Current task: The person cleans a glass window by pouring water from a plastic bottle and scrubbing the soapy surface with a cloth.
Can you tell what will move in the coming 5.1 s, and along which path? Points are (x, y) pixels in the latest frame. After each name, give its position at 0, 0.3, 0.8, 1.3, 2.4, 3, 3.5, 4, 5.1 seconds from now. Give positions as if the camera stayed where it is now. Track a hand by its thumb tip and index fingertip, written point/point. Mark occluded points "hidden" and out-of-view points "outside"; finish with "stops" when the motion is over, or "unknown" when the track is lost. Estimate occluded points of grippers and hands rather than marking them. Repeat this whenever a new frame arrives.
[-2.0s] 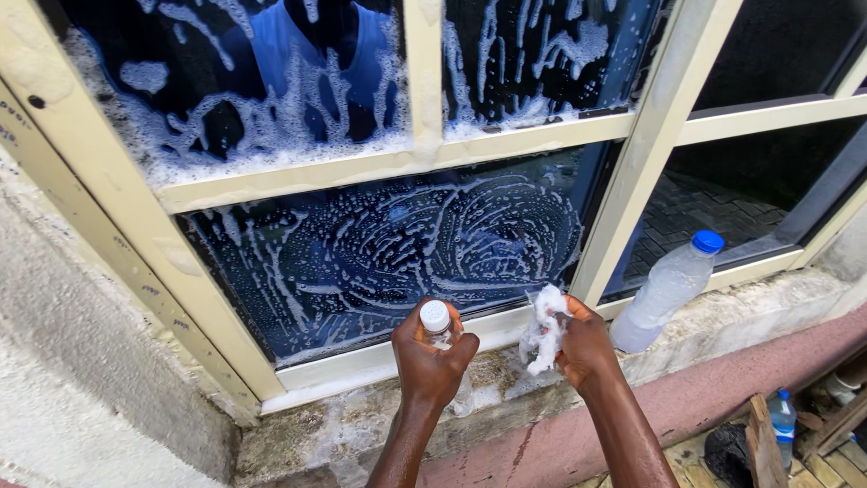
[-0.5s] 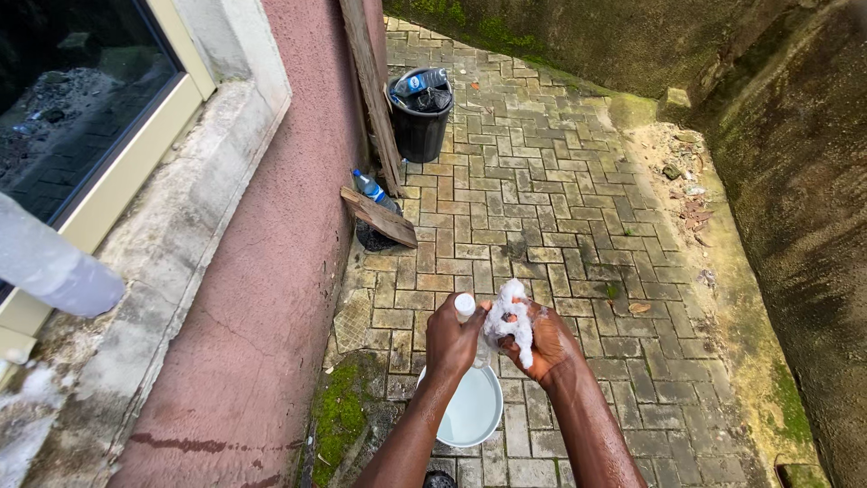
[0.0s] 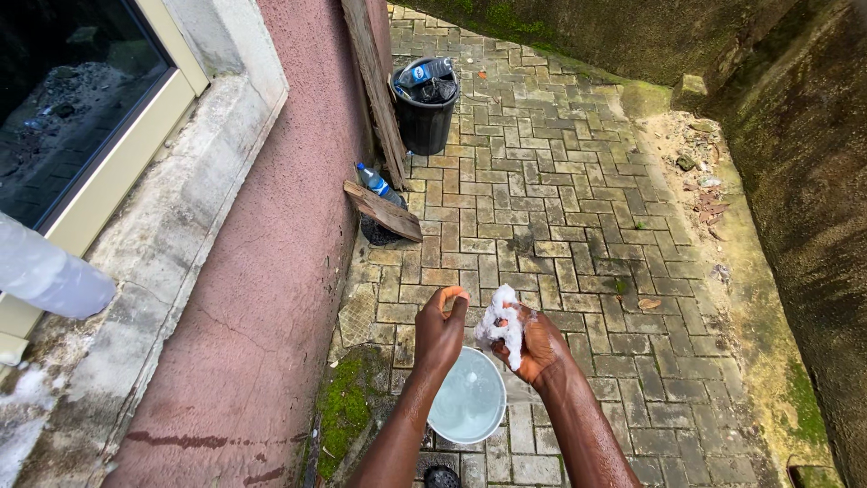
soapy white cloth: (503, 323) (511, 330) (427, 321) (211, 369) outside outside outside outside outside
left hand: (465, 300)/(460, 295) (477, 279)/(478, 276) (383, 267)/(394, 259) (62, 338)/(115, 318) outside outside outside outside outside
right hand: (511, 301)/(503, 307) (517, 307)/(508, 315) (439, 303)/(429, 302) (222, 341)/(205, 341) outside outside outside outside outside

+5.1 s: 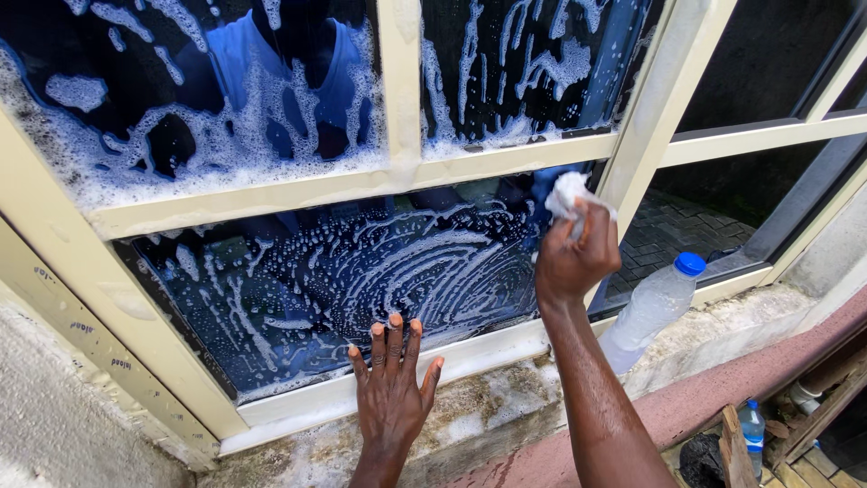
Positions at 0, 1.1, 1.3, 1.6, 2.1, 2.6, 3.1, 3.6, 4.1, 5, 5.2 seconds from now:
soapy white cloth: (570, 197) (554, 281) (549, 285) (571, 207) (549, 323) (543, 332) (557, 298) (557, 299) (549, 291) (542, 295) (567, 255)
left hand: (438, 365)/(410, 321) (443, 367)/(431, 328) (446, 369)/(432, 329) (448, 371)/(428, 328) (441, 375)/(428, 331) stops
right hand: (574, 218)/(578, 208) (496, 283)/(550, 258) (480, 289)/(541, 267) (496, 240)/(568, 194) (485, 321)/(532, 306) (513, 359)/(523, 323) (558, 307)/(563, 289) (556, 314)/(571, 291) (551, 298)/(576, 278) (548, 291)/(573, 271) (568, 253)/(593, 238)

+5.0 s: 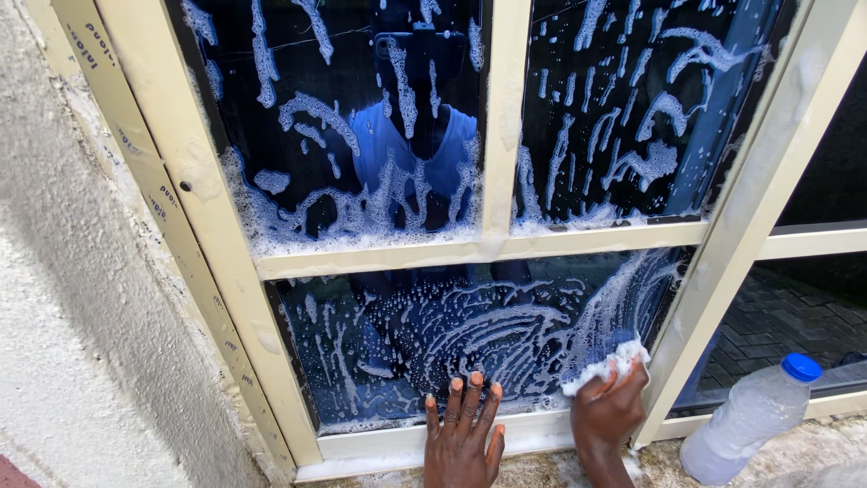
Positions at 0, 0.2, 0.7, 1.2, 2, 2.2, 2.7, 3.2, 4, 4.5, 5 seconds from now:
soapy white cloth: (608, 366) (635, 330) (490, 374) (478, 320) (492, 418) (402, 422) (548, 416) (321, 438) (428, 429) (326, 428) (274, 311)
left hand: (501, 431)/(494, 390) (503, 433)/(494, 391) (482, 423)/(453, 380) (480, 426)/(445, 384) (427, 432)/(369, 408) (379, 437)/(332, 424) (386, 439)/(321, 434) (323, 461)/(332, 464) (278, 436)/(266, 418) (260, 447)/(255, 424) (258, 444)/(254, 425)
right hand: (614, 363)/(641, 346) (636, 328)/(663, 316) (492, 381)/(489, 364) (479, 339)/(481, 318) (488, 441)/(477, 424) (419, 440)/(405, 427) (554, 428)/(546, 408) (344, 444)/(331, 435) (431, 444)/(426, 422) (317, 449)/(311, 440) (267, 323)/(272, 316)

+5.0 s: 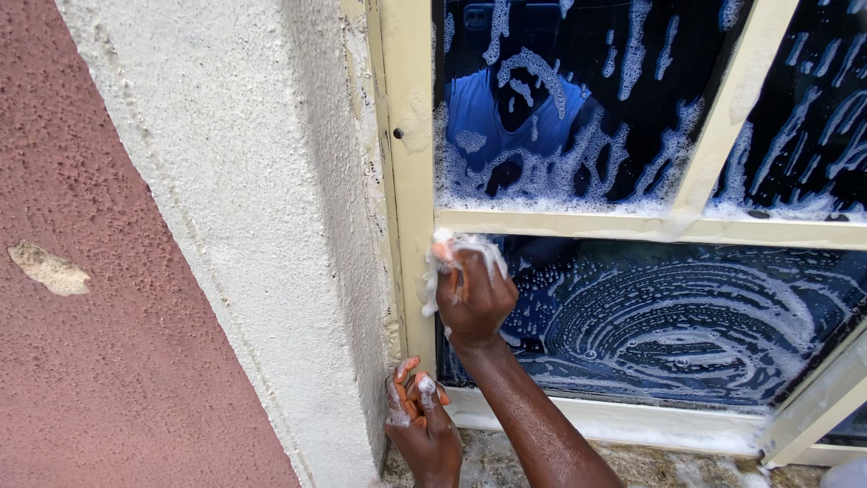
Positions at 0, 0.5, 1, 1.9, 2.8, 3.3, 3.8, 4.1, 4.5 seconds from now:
soapy white cloth: (458, 258) (449, 306) (436, 350) (520, 279) outside outside outside outside outside
left hand: (425, 378)/(418, 361) (414, 376)/(405, 360) (420, 381)/(408, 363) (481, 340)/(457, 314) (764, 197)/(730, 106) (861, 99)/outside (830, 282)/(836, 220) (825, 401)/(807, 380) outside
right hand: (450, 268)/(456, 262) (432, 332)/(428, 314) (429, 371)/(418, 358) (507, 295)/(496, 273) outside outside outside outside outside

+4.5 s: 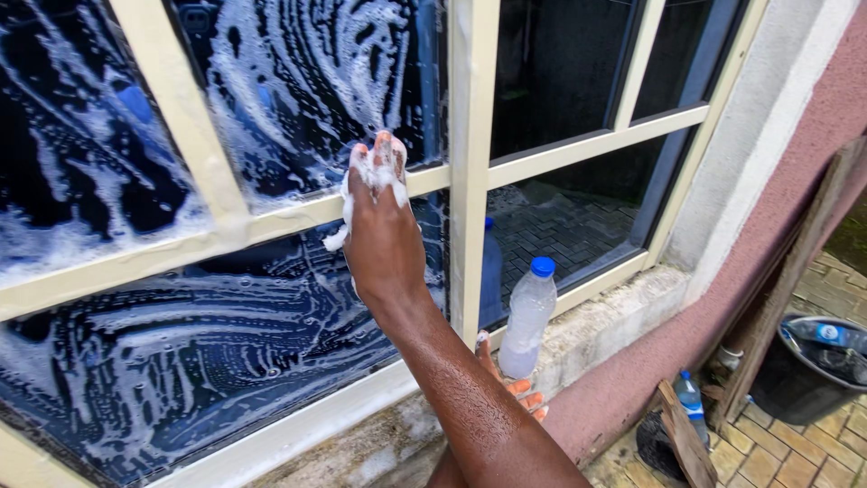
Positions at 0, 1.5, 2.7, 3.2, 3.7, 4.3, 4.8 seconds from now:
soapy white cloth: (368, 186) (620, 332) (365, 189) (381, 195) (390, 196) (405, 156) (298, 210)
clear plastic bottle with blue cap: (527, 319) (516, 329) outside outside outside outside outside
left hand: (493, 356)/(503, 342) (457, 334)/(477, 321) unknown
right hand: (371, 205)/(363, 147) (627, 303)/(610, 302) (324, 223)/(361, 144) (363, 234)/(389, 187) (376, 223)/(394, 182) (372, 199)/(410, 141) (286, 220)/(266, 152)

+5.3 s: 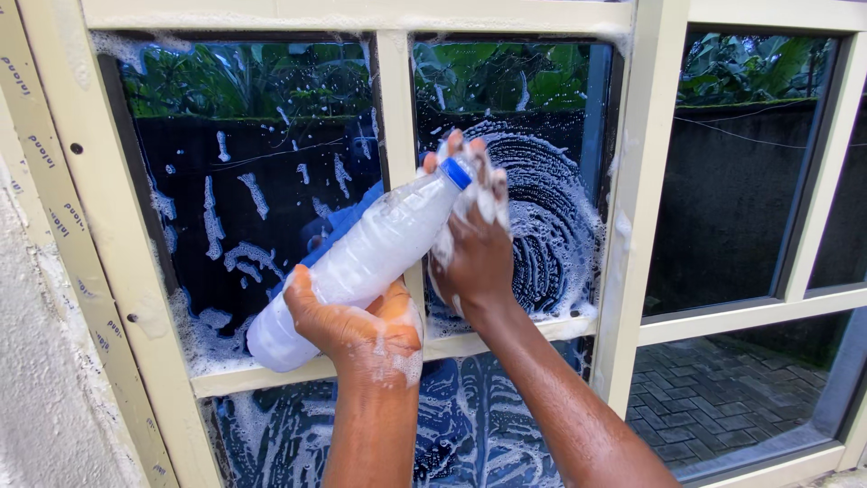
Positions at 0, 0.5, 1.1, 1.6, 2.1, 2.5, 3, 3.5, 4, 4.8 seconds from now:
soapy white cloth: (474, 197) (546, 181) (546, 210) (456, 202) (572, 159) (447, 103) (559, 282) (448, 161) (563, 312) (560, 321)
clear plastic bottle with blue cap: (360, 264) (366, 263) (348, 269) (337, 279) (345, 280) (334, 282) (345, 282) (333, 274) (338, 272) (350, 285)
left hand: (295, 275)/(324, 251) (298, 281)/(331, 263) (276, 296)/(322, 263) (266, 304)/(314, 274) (273, 309)/(322, 282) (265, 307)/(317, 279) (278, 296)/(327, 273) (277, 294)/(320, 265) (283, 301)/(323, 273) (294, 296)/(332, 276)
right hand: (441, 220)/(442, 174) (497, 216)/(533, 175) (493, 240)/(501, 189) (414, 229)/(424, 170) (509, 185)/(568, 115) (392, 140)/(436, 67) (509, 292)/(537, 234) (398, 185)/(439, 110) (524, 310)/(560, 269) (526, 329)/(543, 322)

